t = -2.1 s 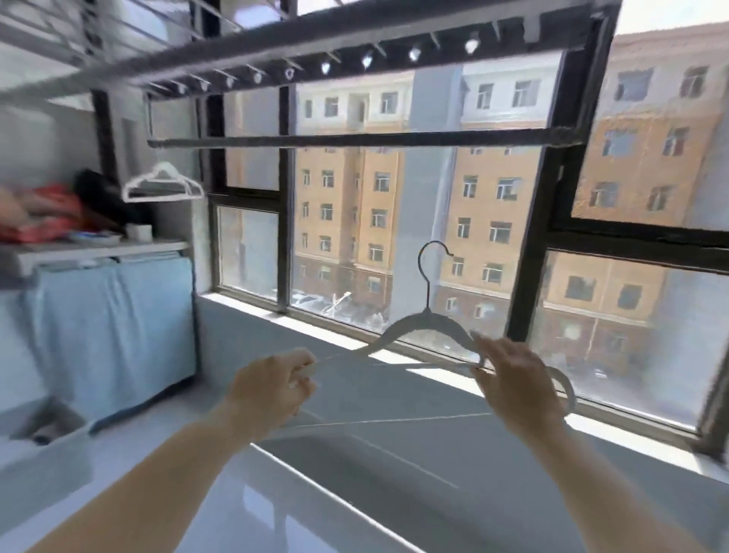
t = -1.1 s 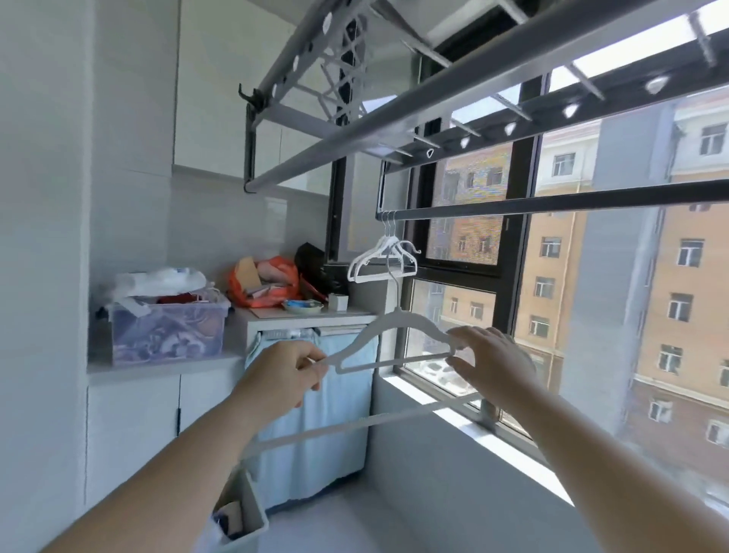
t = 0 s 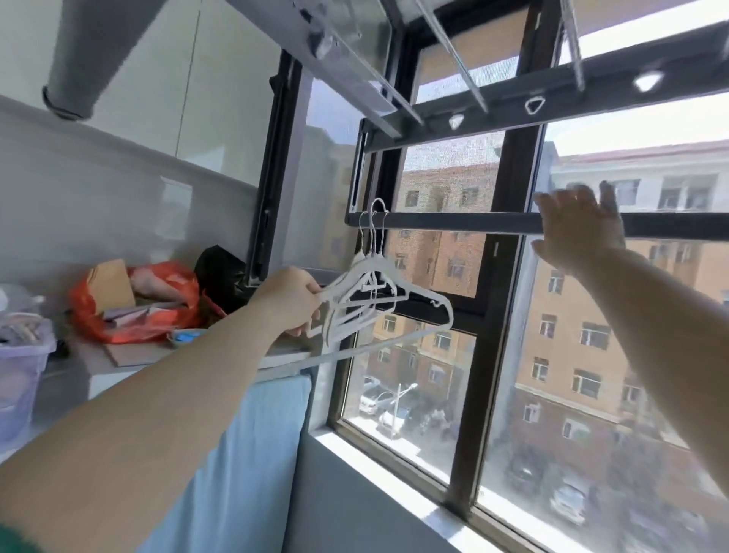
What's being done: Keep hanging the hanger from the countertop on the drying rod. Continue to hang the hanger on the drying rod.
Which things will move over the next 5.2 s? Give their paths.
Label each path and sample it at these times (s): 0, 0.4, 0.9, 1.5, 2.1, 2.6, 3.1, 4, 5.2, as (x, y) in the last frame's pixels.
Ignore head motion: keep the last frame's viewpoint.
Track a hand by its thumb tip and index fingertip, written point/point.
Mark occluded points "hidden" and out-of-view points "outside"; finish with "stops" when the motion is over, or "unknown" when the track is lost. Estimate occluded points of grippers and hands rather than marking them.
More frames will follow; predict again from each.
white hanger with metal hook: (370, 308) (386, 294) (369, 296) (369, 294) (354, 288) stops
left hand: (317, 295)/(328, 306) (344, 271)/(345, 278) (333, 281)/(337, 281) (342, 285)/(338, 283) (443, 306)/(444, 307) unknown
right hand: (539, 235)/(540, 191) (543, 225)/(537, 206) (529, 222)/(520, 203) (527, 234)/(525, 206) (630, 288)/(631, 255) unknown

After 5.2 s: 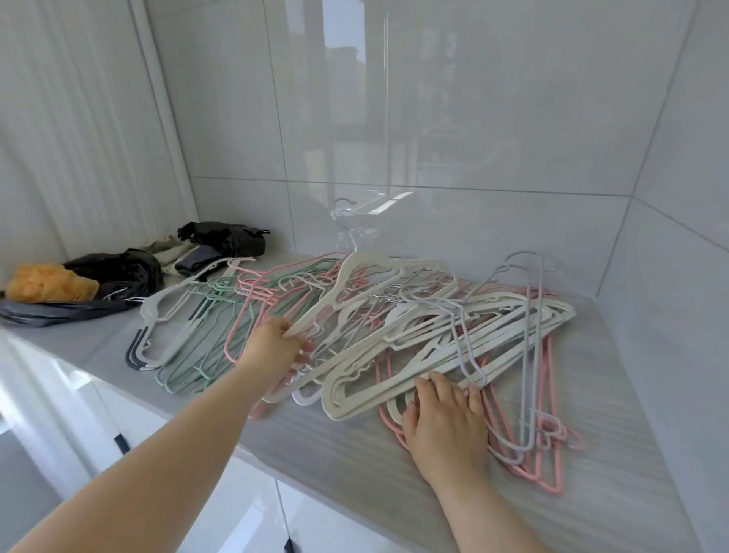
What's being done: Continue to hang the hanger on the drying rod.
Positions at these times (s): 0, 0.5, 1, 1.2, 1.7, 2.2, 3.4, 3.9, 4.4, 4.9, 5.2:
white hanger with metal hook: (355, 302) (323, 313) (296, 329) (299, 320) (302, 305) (223, 304) hidden hidden hidden hidden hidden
left hand: (299, 336)/(303, 338) (223, 339)/(245, 334) (203, 349)/(217, 363) (198, 348)/(216, 353) (218, 340)/(226, 363) (125, 361)/(145, 367) unknown
right hand: (409, 412)/(409, 418) (421, 418)/(427, 406) (441, 311)/(428, 284) (440, 317)/(423, 297) (429, 305)/(409, 296) (383, 321)/(377, 284) unknown

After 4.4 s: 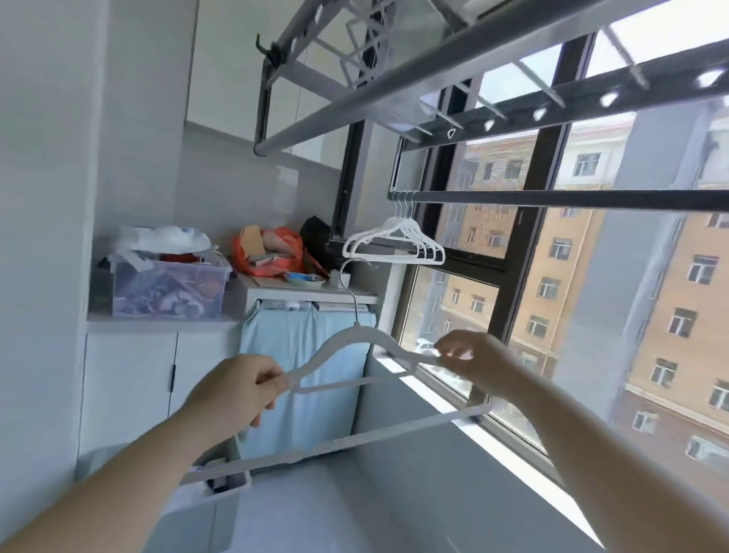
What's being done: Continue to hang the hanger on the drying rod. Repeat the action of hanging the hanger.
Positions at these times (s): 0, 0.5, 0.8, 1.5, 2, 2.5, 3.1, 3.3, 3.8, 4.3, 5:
white hanger with metal hook: (359, 385) (385, 272) (398, 255) (414, 240) (408, 247) (413, 245) (404, 245) stops
left hand: (291, 374)/(286, 394) (343, 255)/(344, 264) (362, 242)/(366, 247) (384, 227)/(388, 230) (383, 236)/(386, 239) (388, 229)/(388, 233) (416, 309)/(418, 317) (459, 378)/(457, 386) unknown
right hand: (434, 356)/(428, 352) (461, 245)/(469, 231) (491, 204)/(491, 185) (499, 198)/(499, 186) (497, 199)/(495, 186) (489, 211)/(492, 194) (538, 322)/(538, 327) (633, 433)/(632, 440) unknown

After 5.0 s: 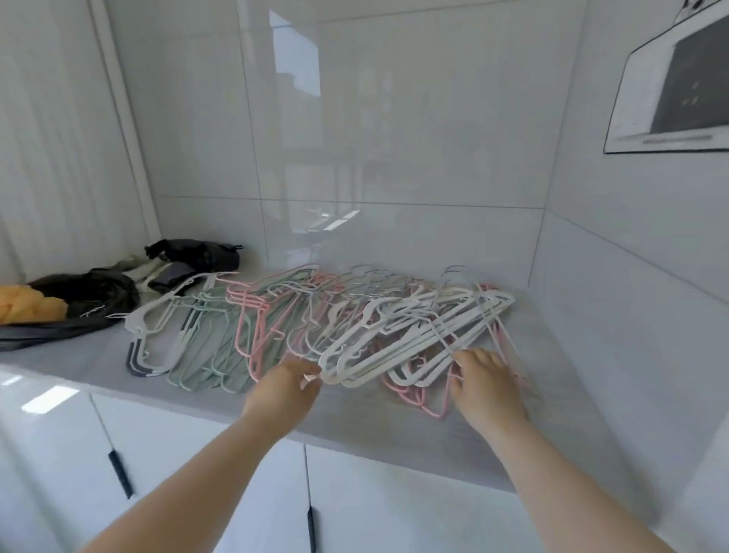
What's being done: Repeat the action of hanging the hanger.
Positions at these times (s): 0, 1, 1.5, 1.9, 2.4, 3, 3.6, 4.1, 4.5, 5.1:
white hanger with metal hook: (393, 333) (327, 295) (267, 301) outside hidden hidden hidden hidden hidden hidden
left hand: (317, 371)/(321, 362) (274, 312)/(276, 315) (203, 327)/(202, 334) unknown
right hand: (454, 367)/(448, 347) (474, 315)/(472, 307) (406, 290)/(411, 268) outside unknown

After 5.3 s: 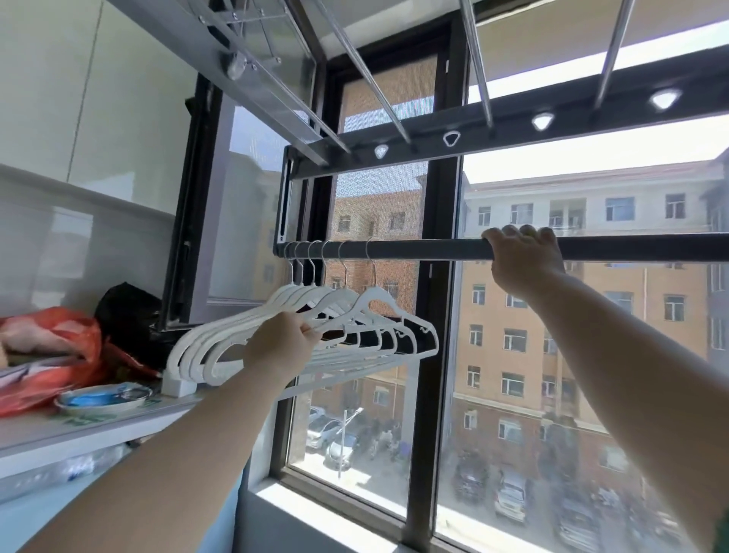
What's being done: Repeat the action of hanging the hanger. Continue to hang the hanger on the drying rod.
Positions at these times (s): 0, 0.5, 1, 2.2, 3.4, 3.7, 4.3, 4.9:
left hand: (314, 328)/(312, 344) (316, 335)/(312, 349) (324, 340)/(329, 330) unknown
right hand: (504, 254)/(488, 230) (496, 259)/(486, 228) (572, 312)/(565, 272) unknown

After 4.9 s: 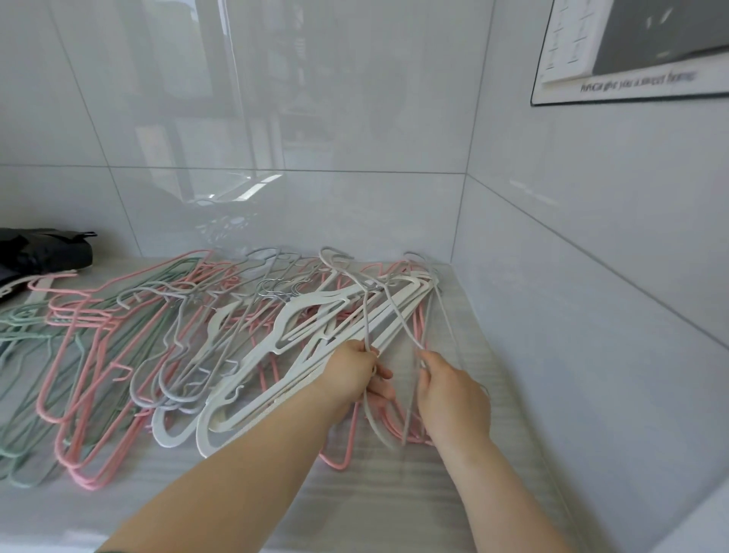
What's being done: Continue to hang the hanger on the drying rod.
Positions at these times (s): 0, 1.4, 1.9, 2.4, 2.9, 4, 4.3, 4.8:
thin grey wire hanger: (390, 348) (22, 404) hidden hidden hidden hidden hidden hidden
left hand: (368, 354)/(378, 359) (16, 346)/(31, 315) unknown
right hand: (423, 355)/(417, 333) outside/(104, 492) unknown

